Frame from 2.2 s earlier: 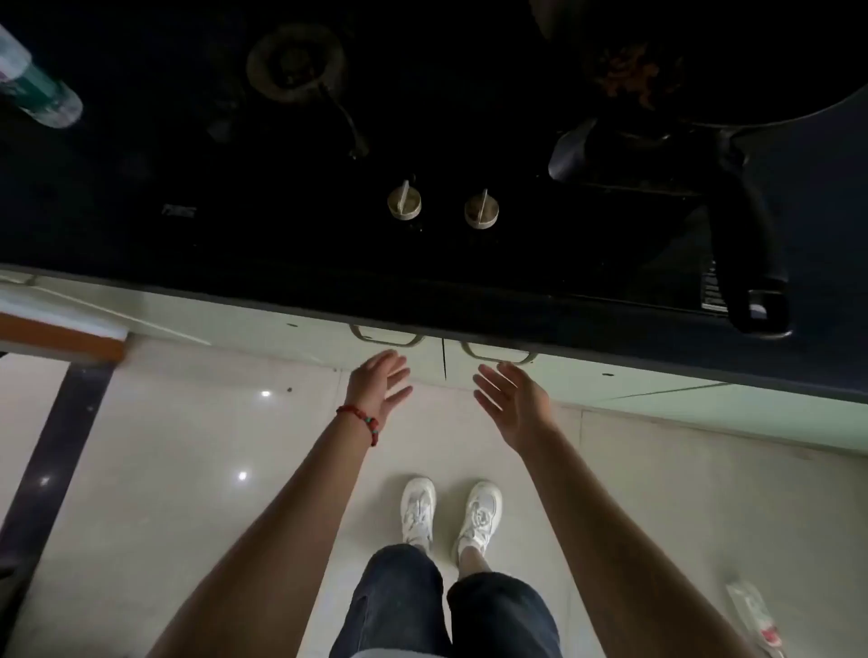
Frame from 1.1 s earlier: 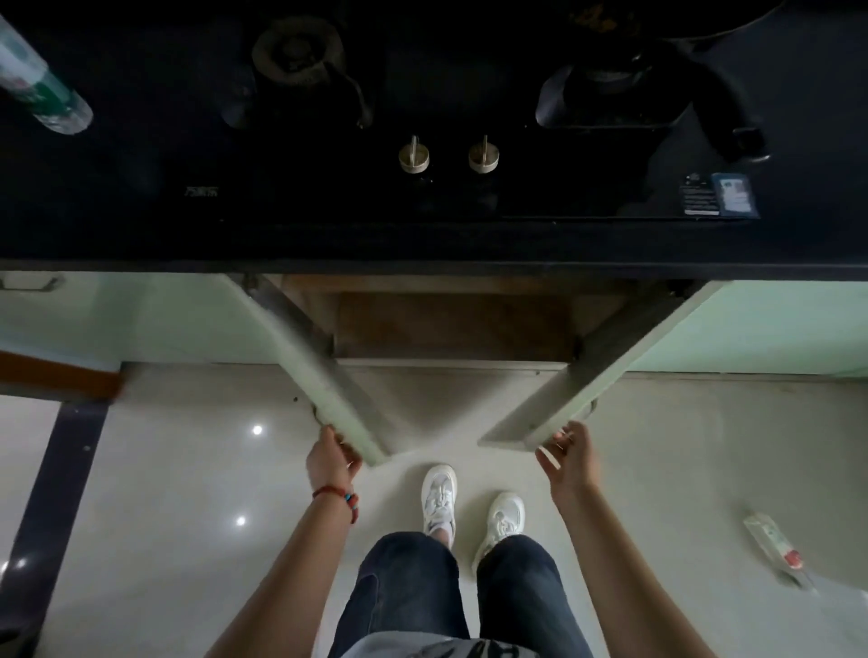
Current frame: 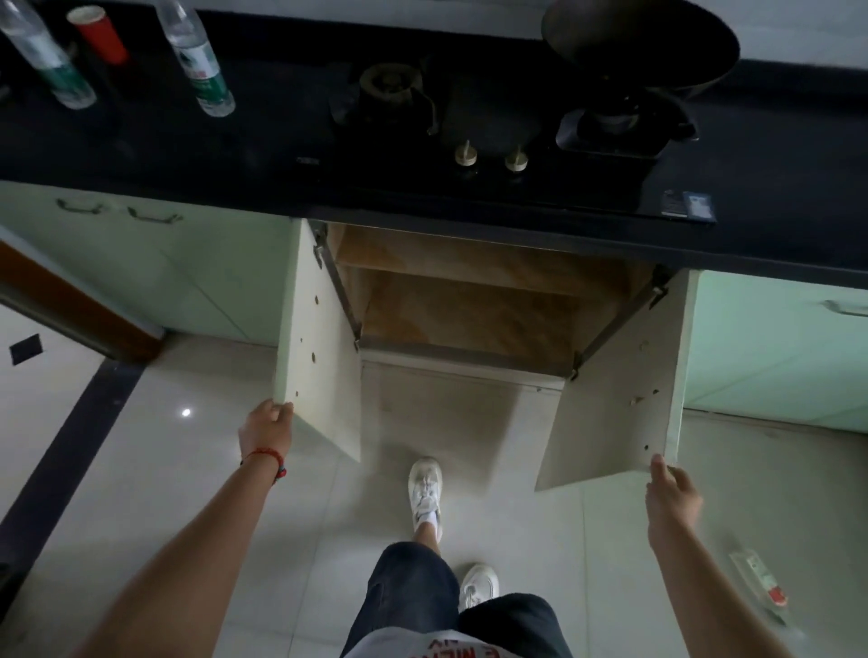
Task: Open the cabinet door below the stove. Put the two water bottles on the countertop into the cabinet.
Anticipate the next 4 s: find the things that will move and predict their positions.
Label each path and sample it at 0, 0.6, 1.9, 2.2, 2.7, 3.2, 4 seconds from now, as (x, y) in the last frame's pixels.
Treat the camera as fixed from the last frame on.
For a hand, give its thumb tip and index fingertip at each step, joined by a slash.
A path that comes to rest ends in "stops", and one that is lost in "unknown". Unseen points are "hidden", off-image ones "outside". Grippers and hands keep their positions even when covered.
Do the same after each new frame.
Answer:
pale green cabinet door: (627, 393) (610, 405) stops
green-capped water bottle: (43, 54) (43, 54) (43, 54) (43, 54) (47, 46) (96, 63) (97, 220)
green-capped water bottle: (195, 57) (195, 57) (195, 57) (195, 57) (203, 52) (213, 88) (130, 437)
left hand: (284, 405)/(285, 414) (200, 471)/(206, 461) (5, 173)/(18, 177) (12, 76)/(5, 73) (40, 22)/(20, 12) (86, 44)/(76, 24) (28, 229)/(64, 193)
right hand: (655, 455)/(640, 467) (450, 493)/(449, 500) (162, 107)/(184, 107) (163, 43)/(207, 37) (157, 27)/(200, 15) (168, 60)/(204, 54) (69, 385)/(98, 415)

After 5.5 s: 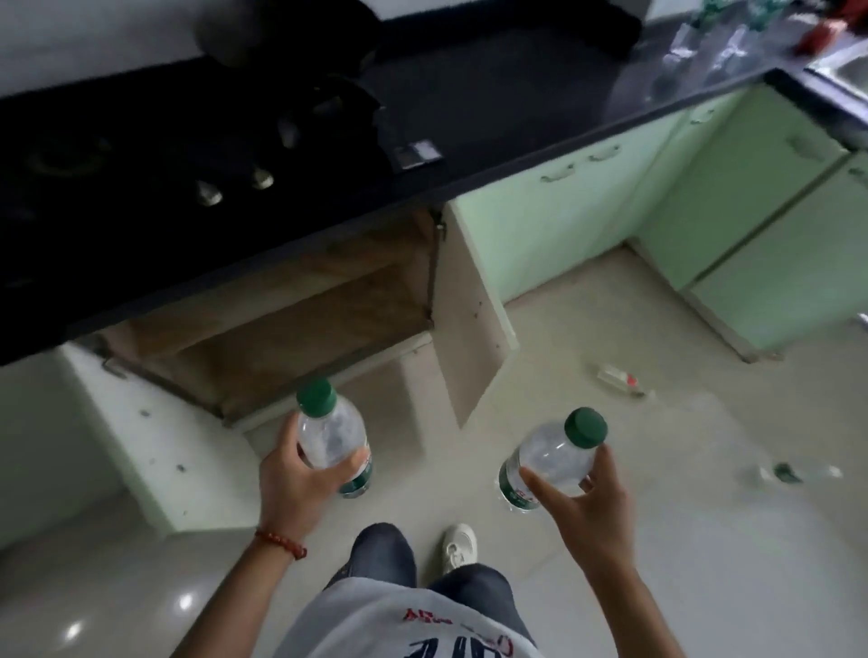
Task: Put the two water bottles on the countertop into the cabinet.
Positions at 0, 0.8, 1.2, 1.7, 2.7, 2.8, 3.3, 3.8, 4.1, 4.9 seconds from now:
green-capped water bottle: (334, 438) (250, 406) (288, 362) (315, 359) (309, 338) (310, 334) (311, 330) (310, 328) stops
green-capped water bottle: (551, 460) (391, 360) (378, 328) (369, 332) (341, 323) (339, 321) (337, 320) (338, 320) (337, 312) (339, 309)
left hand: (368, 454)/(333, 408) (287, 414)/(246, 400) (317, 371)/(282, 361) (333, 366)/(309, 358) (322, 340)/(303, 334) (322, 336)/(304, 331) (323, 331)/(303, 323) (325, 340)/(309, 332) (321, 335)/(303, 327) (330, 381)/(330, 381)
right hand: (521, 475)/(560, 434) (378, 380)/(402, 348) (368, 346)/(389, 324) (361, 345)/(376, 323) (335, 333)/(339, 315) (334, 332)/(339, 313) (333, 330)/(340, 310) (336, 337)/(342, 321) (335, 328)/(340, 311) (366, 355)/(371, 356)

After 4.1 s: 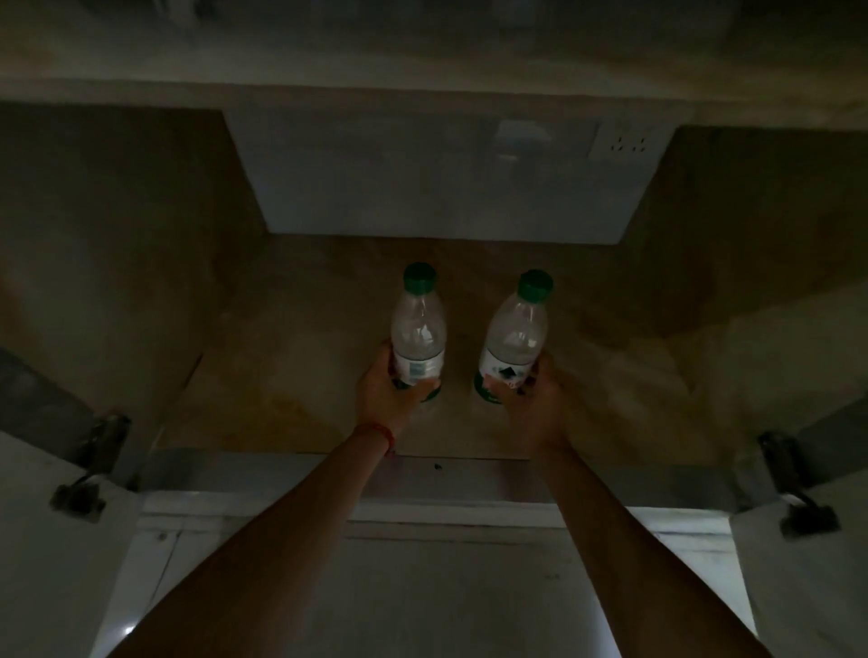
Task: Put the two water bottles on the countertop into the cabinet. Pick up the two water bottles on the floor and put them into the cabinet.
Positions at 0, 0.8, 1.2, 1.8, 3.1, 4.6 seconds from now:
left hand: (440, 382)/(410, 343) (395, 559)/(398, 547) unknown
right hand: (484, 381)/(513, 347) (564, 524)/(568, 529) unknown

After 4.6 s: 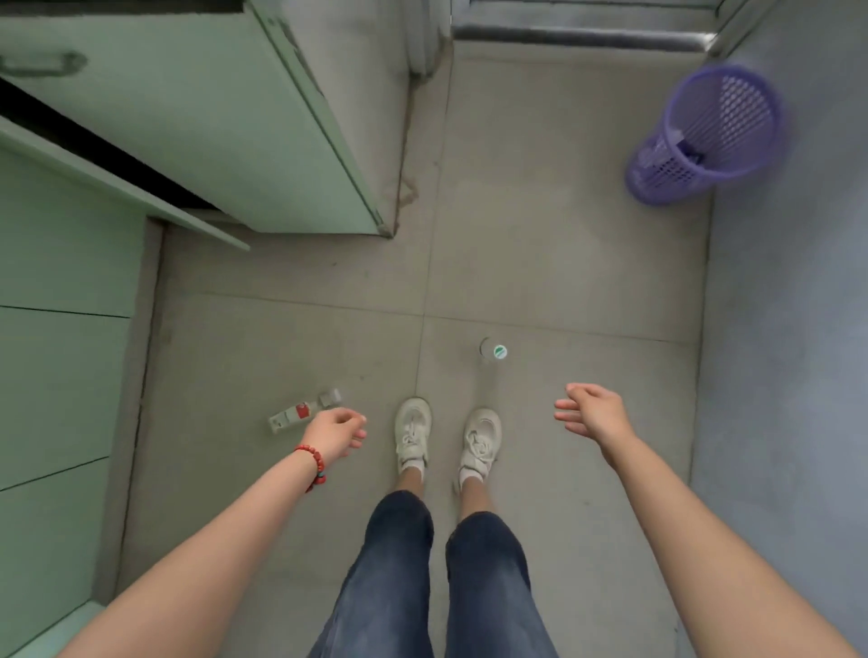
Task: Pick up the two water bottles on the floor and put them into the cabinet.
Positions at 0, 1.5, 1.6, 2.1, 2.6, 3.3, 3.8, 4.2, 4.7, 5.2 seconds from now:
white-capped bottle with red and white label: (304, 411) (304, 411) (304, 411) (305, 408) (312, 412) (303, 452) (238, 570) outside outside outside
white-capped bottle with dark green label: (492, 354) (439, 383) (426, 387) (392, 389) (382, 389) (364, 377) (337, 437) (267, 576) outside outside
left hand: (361, 416)/(366, 422) (345, 426)/(349, 423) (332, 430)/(335, 427) (315, 411)/(301, 392) (316, 415)/(310, 396) (308, 455)/(278, 446) (237, 575)/(196, 588) outside outside outside
right hand: (568, 389)/(563, 388) (432, 389)/(444, 379) (418, 393)/(430, 381) (380, 400)/(384, 387) (373, 403)/(373, 388) (347, 393)/(346, 374) (296, 469)/(295, 442) outside/(197, 635) outside outside

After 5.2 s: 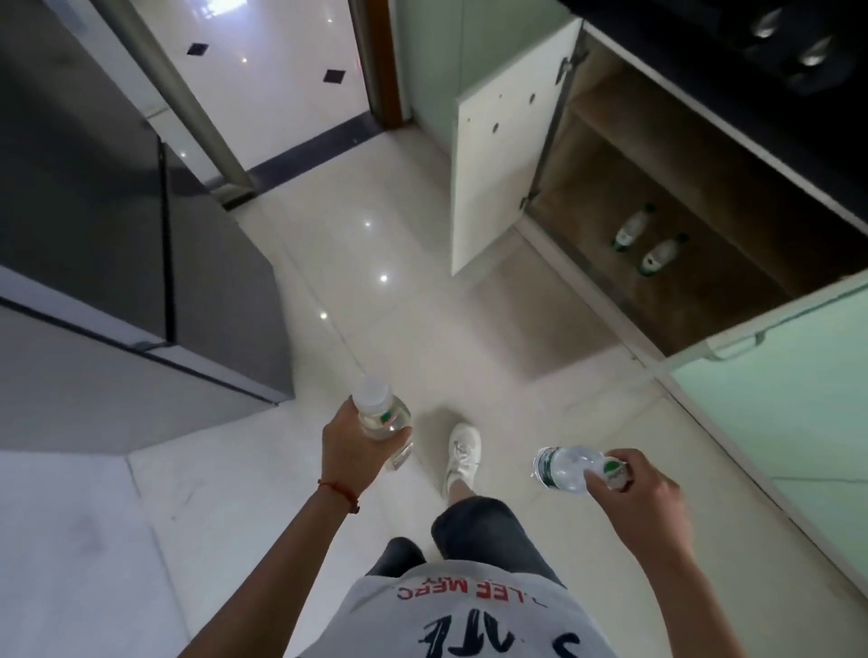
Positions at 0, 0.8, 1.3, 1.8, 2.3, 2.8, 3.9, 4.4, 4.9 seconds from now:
white-capped bottle with red and white label: (384, 421) (460, 104) (552, 68) (623, 116) (628, 170) (611, 199) (599, 214) (603, 213) (611, 209)
white-capped bottle with dark green label: (579, 469) (583, 184) (617, 185) (680, 204) (675, 238) (655, 259) (663, 276) (670, 275) (678, 275)
left hand: (408, 427)/(381, 405) (458, 177)/(447, 160) (529, 150)/(526, 136) (589, 183)/(585, 169) (606, 211)/(602, 200) (605, 221)/(604, 211) (601, 233)/(596, 216) (597, 236)/(594, 219) (606, 229)/(601, 212)
right hand: (591, 472)/(606, 461) (580, 221)/(596, 224) (608, 224)/(625, 231) (664, 236)/(681, 243) (668, 258)/(680, 264) (667, 266)/(677, 272) (646, 279)/(666, 293) (654, 280)/(672, 292) (661, 280)/(679, 289)

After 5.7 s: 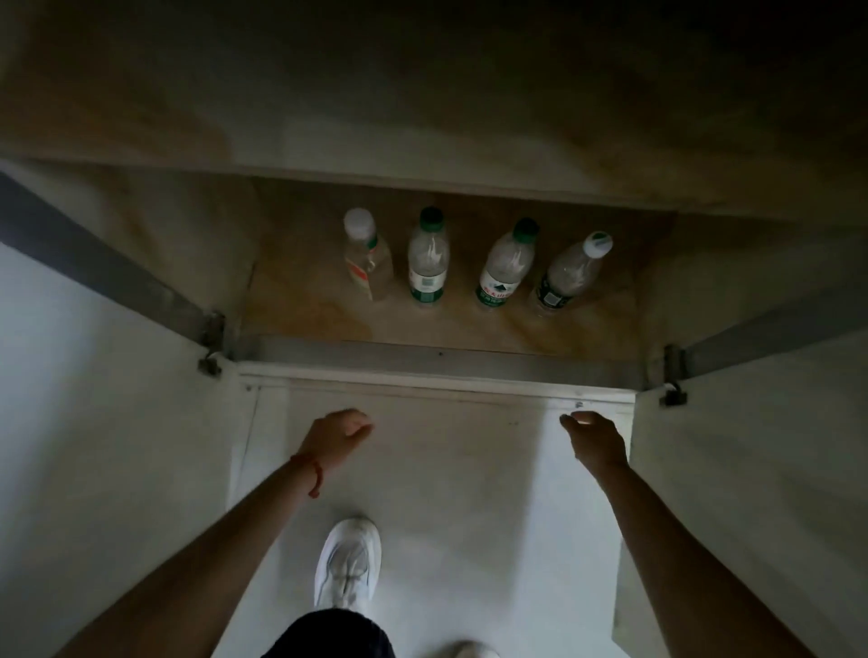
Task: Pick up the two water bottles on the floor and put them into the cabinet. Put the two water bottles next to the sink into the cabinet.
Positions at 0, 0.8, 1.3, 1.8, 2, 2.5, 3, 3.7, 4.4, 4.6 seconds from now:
right hand: (561, 414)/(567, 415) outside unknown

